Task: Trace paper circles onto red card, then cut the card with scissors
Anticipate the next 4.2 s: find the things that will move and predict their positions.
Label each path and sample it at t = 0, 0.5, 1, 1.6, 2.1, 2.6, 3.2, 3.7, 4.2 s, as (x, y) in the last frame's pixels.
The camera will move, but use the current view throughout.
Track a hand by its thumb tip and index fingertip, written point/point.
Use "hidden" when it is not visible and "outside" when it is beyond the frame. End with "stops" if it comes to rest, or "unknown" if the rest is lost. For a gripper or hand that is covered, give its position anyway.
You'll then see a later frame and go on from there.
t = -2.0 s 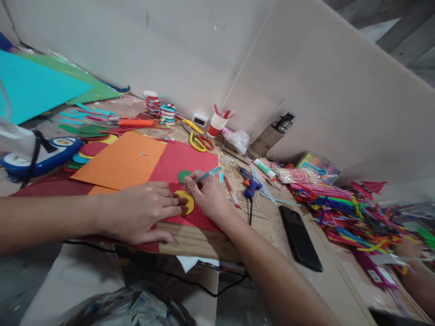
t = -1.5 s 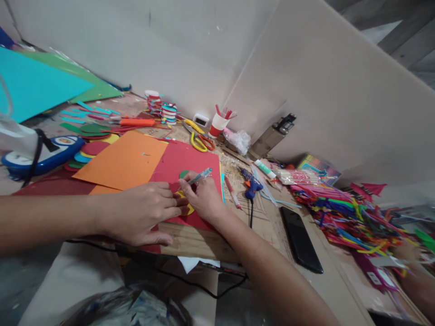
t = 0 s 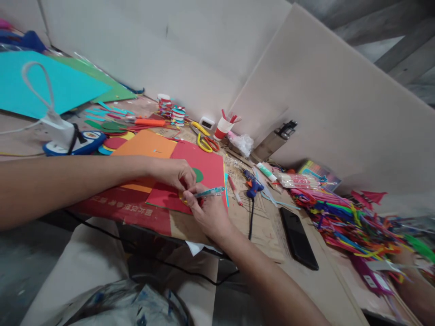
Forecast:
clear blue pen: (205, 194) (208, 195) (214, 195) (219, 192) (221, 192) (207, 189) (200, 186) (200, 188) (205, 192)
left hand: (192, 197)/(185, 202) (190, 197)/(184, 202) (187, 199)/(188, 203) (190, 187)/(197, 195) (184, 181)/(197, 190) (200, 178)/(194, 192) (201, 174)/(195, 191) (201, 175)/(200, 187) (201, 177)/(198, 191)
right hand: (185, 191)/(183, 198) (187, 194)/(186, 202) (194, 195)/(192, 205) (196, 189)/(195, 199) (200, 188)/(196, 194) (186, 185)/(185, 189) (182, 185)/(180, 183) (181, 187)/(181, 194) (185, 191)/(185, 199)

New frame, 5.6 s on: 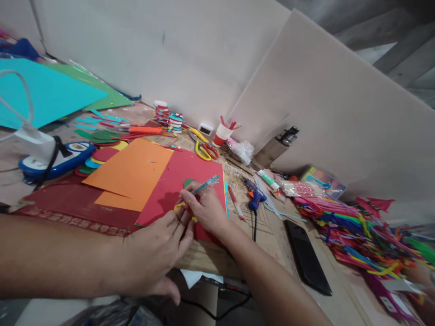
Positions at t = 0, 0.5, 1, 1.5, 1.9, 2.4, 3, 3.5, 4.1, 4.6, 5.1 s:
clear blue pen: (202, 188) (196, 189) (200, 185) (206, 184) (218, 185) (228, 182) (237, 177) (232, 185) stops
yellow paper circle: (184, 211) (184, 211) (184, 211) (184, 211) (184, 211) (183, 210) (176, 159) (179, 195) (183, 210) stops
left hand: (180, 298)/(194, 225) (180, 296)/(194, 228) (183, 293)/(194, 223) (185, 293)/(193, 224) (194, 248)/(187, 224) (190, 221)/(192, 212) (190, 165)/(182, 165) (189, 201)/(188, 192) (187, 218)/(193, 209) (186, 215)/(191, 209) (185, 227)/(192, 210)
right hand: (181, 190)/(182, 199) (178, 192)/(182, 202) (182, 188)/(185, 198) (190, 184)/(190, 194) (199, 182)/(197, 191) (211, 180)/(208, 189) (222, 174)/(219, 184) (215, 182)/(212, 194) stops

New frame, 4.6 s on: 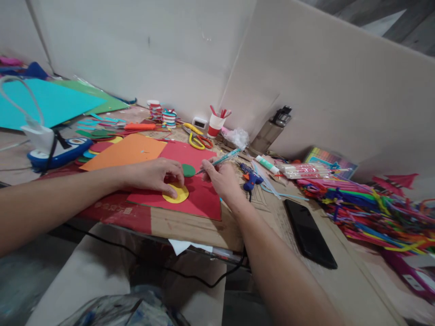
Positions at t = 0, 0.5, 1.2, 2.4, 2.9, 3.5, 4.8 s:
clear blue pen: (220, 160) (219, 161) (218, 162) (209, 171) (211, 171) (202, 176) (205, 173)
left hand: (176, 194)/(182, 189) (174, 203)/(183, 190) (177, 192)/(182, 191) (176, 194)/(183, 190) (178, 196)/(185, 200) (178, 197)/(177, 201) (176, 196)/(184, 199)
right hand: (203, 160)/(203, 174) (202, 160)/(203, 173) (199, 162)/(199, 174) (190, 174)/(193, 187) (193, 172)/(197, 187) (180, 185)/(183, 196) (187, 180)/(190, 192)

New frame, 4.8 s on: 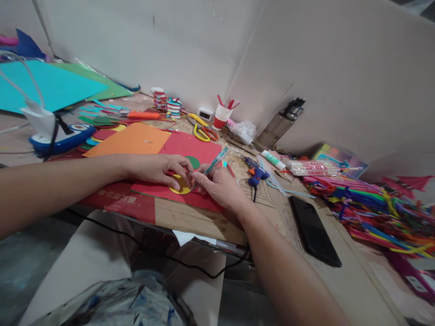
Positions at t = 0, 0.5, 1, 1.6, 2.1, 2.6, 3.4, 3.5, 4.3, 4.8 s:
clear blue pen: (211, 166) (218, 162) (222, 161) (221, 161) (237, 157) (191, 153) (156, 155) (156, 152) (158, 161) (205, 142)
yellow paper circle: (181, 184) (178, 184) (163, 182) (151, 177) (150, 179) (152, 146) (143, 139) stops
green paper circle: (194, 163) (194, 163) (194, 163) (194, 163) (194, 163) (190, 161) (155, 180) (151, 182) (151, 176) (153, 176)
left hand: (181, 188)/(188, 191) (176, 187)/(190, 175) (158, 183)/(170, 174) (149, 179)/(160, 169) (152, 179)/(156, 169) (156, 145)/(152, 138) (150, 129)/(144, 130) (150, 129)/(145, 131) (156, 133)/(148, 136) (156, 165)/(158, 167)
right hand: (193, 172)/(195, 184) (200, 164)/(200, 179) (202, 162)/(204, 174) (200, 162)/(202, 173) (224, 152)/(217, 157) (189, 164)/(194, 163) (157, 169)/(161, 170) (158, 166)/(162, 166) (157, 174)/(163, 173) (195, 135)/(190, 151)

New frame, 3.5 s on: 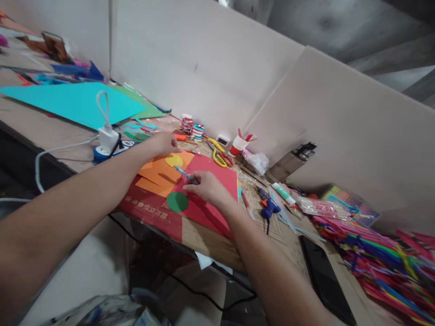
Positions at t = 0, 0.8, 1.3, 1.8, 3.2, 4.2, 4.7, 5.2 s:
clear blue pen: (186, 175) (187, 183) (232, 176) (232, 181) (225, 185) (218, 190) (215, 191) (214, 192)
left hand: (180, 151)/(174, 152) (184, 156)/(177, 157) (185, 187)/(185, 188) (176, 198)/(180, 202) (180, 197)/(183, 201) (178, 202)/(185, 205) stops
right hand: (185, 187)/(189, 188) (184, 195)/(189, 194) (226, 169)/(217, 180) (229, 171)/(217, 181) (208, 180)/(211, 185) (200, 188)/(197, 196) stops

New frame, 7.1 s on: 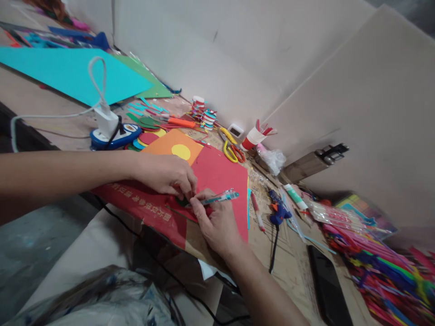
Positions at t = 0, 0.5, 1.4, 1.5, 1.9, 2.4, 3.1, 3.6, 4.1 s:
clear blue pen: (215, 199) (208, 198) (201, 194) (201, 195) (205, 197) (241, 188) (218, 186) (220, 188) (225, 184)
left hand: (182, 194)/(184, 207) (177, 185)/(181, 203) (181, 179)/(205, 180) (180, 179)/(205, 180) (177, 181)/(202, 186) (180, 198)/(189, 206) stops
right hand: (193, 198)/(189, 207) (186, 198)/(182, 205) (179, 191)/(176, 195) (179, 191)/(176, 196) (183, 195)/(180, 202) (218, 181)/(212, 190) (203, 183)/(198, 189) (204, 185)/(200, 193) (208, 181)/(203, 191)

